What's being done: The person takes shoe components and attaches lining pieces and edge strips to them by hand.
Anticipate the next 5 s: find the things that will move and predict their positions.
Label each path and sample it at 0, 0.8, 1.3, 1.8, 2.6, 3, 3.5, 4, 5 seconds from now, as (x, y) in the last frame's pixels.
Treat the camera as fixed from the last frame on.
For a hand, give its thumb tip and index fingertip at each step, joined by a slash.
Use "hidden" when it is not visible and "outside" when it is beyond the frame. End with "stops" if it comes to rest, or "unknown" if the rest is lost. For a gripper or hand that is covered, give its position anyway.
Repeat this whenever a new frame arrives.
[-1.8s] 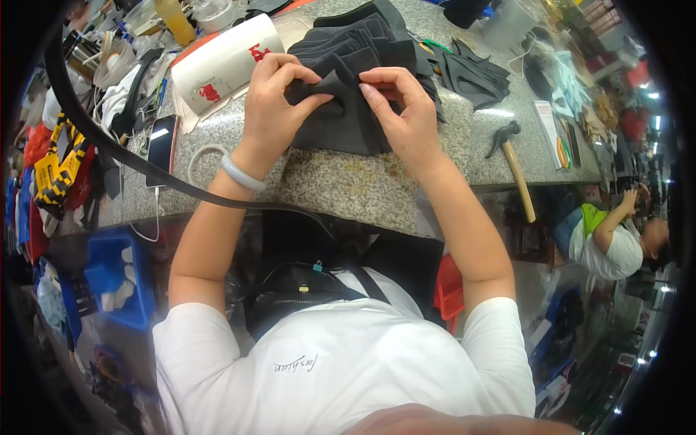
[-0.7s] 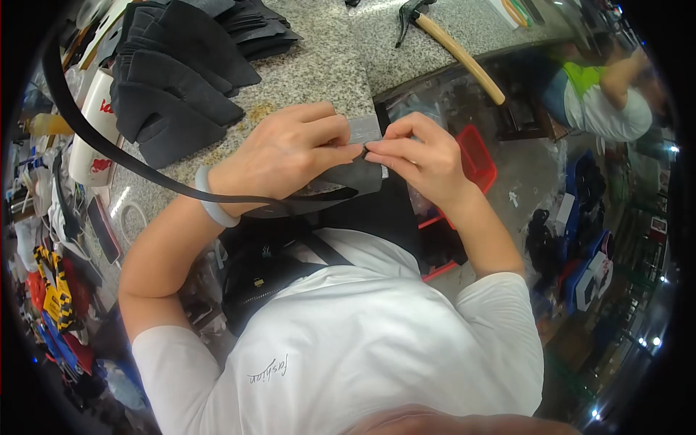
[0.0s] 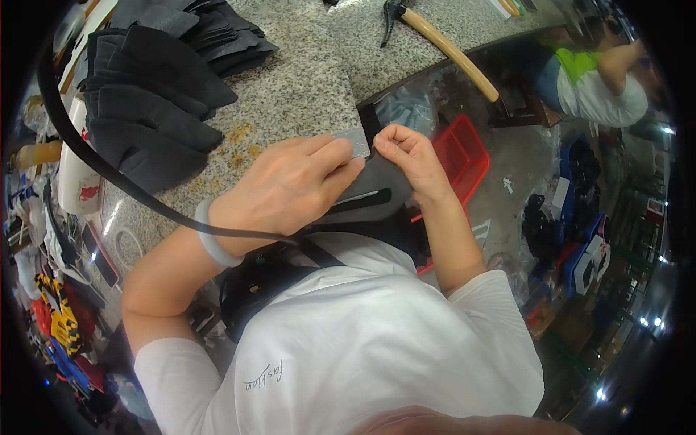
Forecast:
dark gray slotted shoe upper piece: (372, 185) (368, 184) (371, 185) (366, 189) (374, 189) (377, 191) (377, 196) (376, 196) (499, 119)
left hand: (332, 189)/(363, 161) (346, 171)/(358, 158) (345, 179)/(344, 158) (344, 177)/(341, 161) (346, 177)/(341, 168) (352, 179)/(345, 168) (350, 183)/(345, 172) (352, 181)/(346, 172) (409, 243)/(444, 146)
right hand: (376, 140)/(376, 148) (376, 151)/(379, 139) (361, 158)/(376, 151) (360, 158)/(382, 147) (364, 155)/(388, 140) (364, 158)/(386, 141) (362, 163)/(385, 142) (367, 165)/(386, 143) (545, 56)/(514, 46)

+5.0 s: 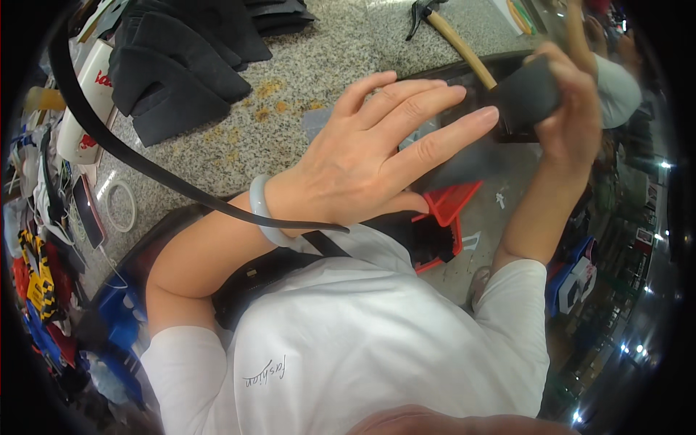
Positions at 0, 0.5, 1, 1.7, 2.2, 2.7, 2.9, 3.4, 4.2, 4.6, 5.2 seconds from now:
dark gray slotted shoe upper piece: (511, 109) (431, 106) (385, 131) (380, 103) (360, 147) (360, 144) (366, 144) (369, 147) (366, 147) (374, 140) (385, 134)
left hand: (424, 214)/(470, 115) (287, 81)/(308, 56) (350, 89)/(333, 49) (369, 94)/(363, 63) (374, 121)/(392, 90) (372, 146)/(381, 120) (369, 146)/(380, 122) (369, 146)/(373, 127) (354, 147)/(365, 135) (347, 157)/(371, 135) (350, 165)/(379, 141)
right hand: (553, 59)/(527, 49) (502, 65)/(483, 63) (461, 82)/(450, 79) (479, 98)/(469, 94) (387, 135)/(384, 128) (386, 133)/(390, 123) (387, 127)/(391, 123) (383, 130)/(391, 124) (377, 131)/(400, 123) (387, 125)/(396, 129) (393, 116)/(390, 124)

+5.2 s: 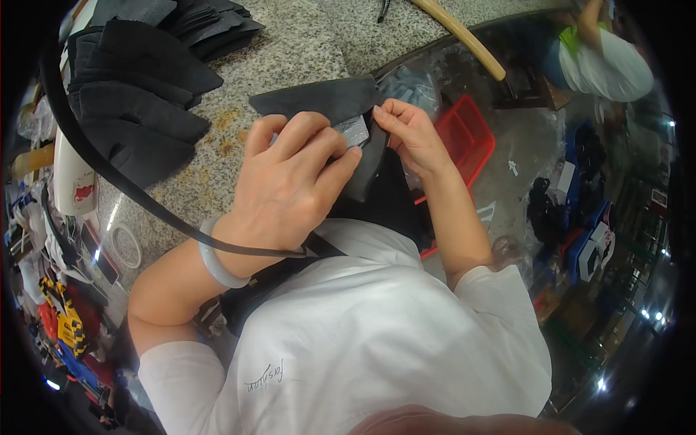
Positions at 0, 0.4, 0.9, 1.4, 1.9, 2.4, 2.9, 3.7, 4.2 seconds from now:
dark gray slotted shoe upper piece: (368, 136) (393, 110) (367, 103) (360, 90) (360, 98) (377, 144) (370, 151) (374, 154) (363, 157)
left hand: (329, 181)/(357, 152) (361, 150)/(366, 131) (343, 177)/(359, 153) (348, 170)/(360, 149) (343, 169)/(356, 152) (338, 167)/(356, 147) (330, 164)/(350, 147) (325, 167)/(347, 143) (344, 145)/(362, 131)
right hand: (377, 109)/(377, 118) (437, 90)/(394, 93) (374, 107)/(374, 110) (376, 122)/(368, 120) (365, 128)/(364, 131) (364, 122)/(375, 129) (364, 135)/(373, 140) (396, 137)/(388, 141) (400, 145)/(400, 134)

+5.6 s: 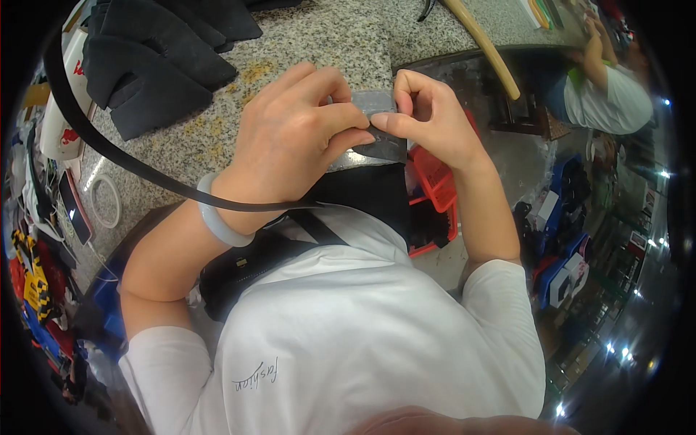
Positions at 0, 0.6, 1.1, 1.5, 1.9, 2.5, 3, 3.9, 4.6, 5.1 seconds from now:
dark gray slotted shoe upper piece: (383, 144) (389, 150) (388, 154) (390, 155) (388, 156) (382, 149) (382, 154) (385, 154) (398, 148) (404, 135)
left hand: (362, 143)/(357, 121) (365, 145)/(365, 124) (366, 145)/(365, 130) (370, 146)/(364, 128) (369, 147)/(368, 131) (378, 153)/(370, 126) (368, 152)/(369, 131) (371, 152)/(370, 140) (360, 153)/(386, 136) (363, 151)/(388, 133)
right hand: (379, 124)/(411, 114) (385, 122)/(414, 117) (382, 126)/(415, 118) (382, 128)/(415, 117) (384, 129)/(417, 116) (384, 131)/(415, 117) (388, 125)/(416, 115) (384, 134)/(415, 115) (394, 105)/(406, 112) (398, 94)/(399, 109)

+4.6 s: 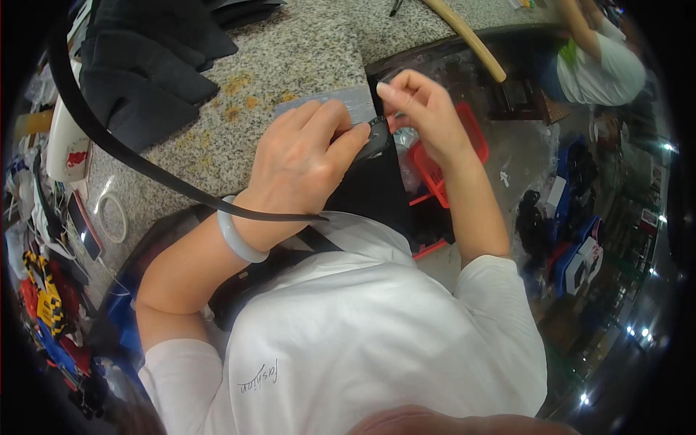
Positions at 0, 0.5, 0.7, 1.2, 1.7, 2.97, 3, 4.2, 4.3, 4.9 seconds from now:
dark gray slotted shoe upper piece: (373, 139) (381, 127) (382, 127) (380, 155) (372, 142) outside stops
dark gray slotted shoe upper piece: (136, 109) (136, 109) (136, 109) (136, 109) (136, 109) (136, 109) (136, 109) (141, 100) (142, 103) (55, 207)
left hand: (343, 150)/(365, 130) (346, 148)/(367, 127) (348, 152)/(366, 127) (335, 170)/(356, 139) (333, 171)/(357, 143) (123, 87)/(86, 73) (122, 86)/(86, 73) (120, 90)/(89, 83) (121, 91)/(93, 83) unknown
right hand: (372, 99)/(387, 106) (378, 89)/(382, 104) (379, 82)/(382, 97) (379, 81)/(380, 95) (383, 87)/(382, 99) outside outside (116, 47)/(110, 42) (117, 49)/(110, 45) (137, 69)/(115, 72)

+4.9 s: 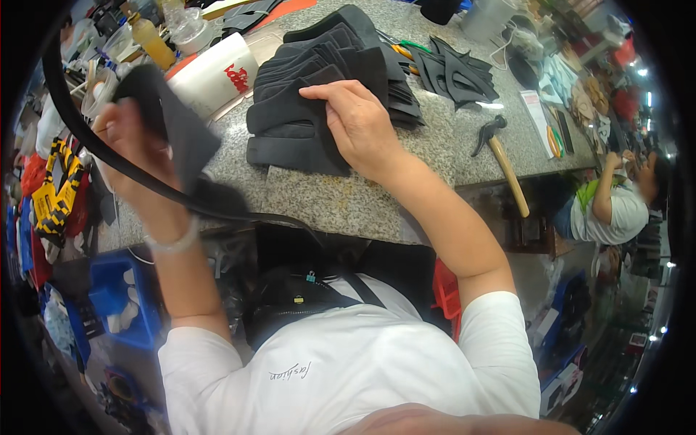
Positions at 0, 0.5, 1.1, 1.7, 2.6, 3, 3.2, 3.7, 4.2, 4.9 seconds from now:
dark gray slotted shoe upper piece: (185, 136) (390, 225) (411, 239) (413, 238) (427, 253) (434, 249) (432, 248) (437, 244) (433, 250) (433, 254)
left hand: (142, 106)/(138, 95) (410, 211)/(412, 198) (432, 222)/(431, 213) (429, 225)/(428, 219) (423, 232)/(444, 221) (417, 235)/(438, 222) (413, 234)/(433, 220) (432, 227)/(443, 220) (429, 232)/(438, 218) (429, 233)/(431, 220)
right hand: (329, 106)/(312, 93) (431, 208)/(424, 197) (444, 219)/(439, 212) (448, 232)/(450, 216) (452, 218)/(450, 223) (448, 216)/(447, 223) (445, 212)/(443, 219) (453, 216)/(457, 213) (439, 225)/(448, 226) (436, 226)/(454, 225)

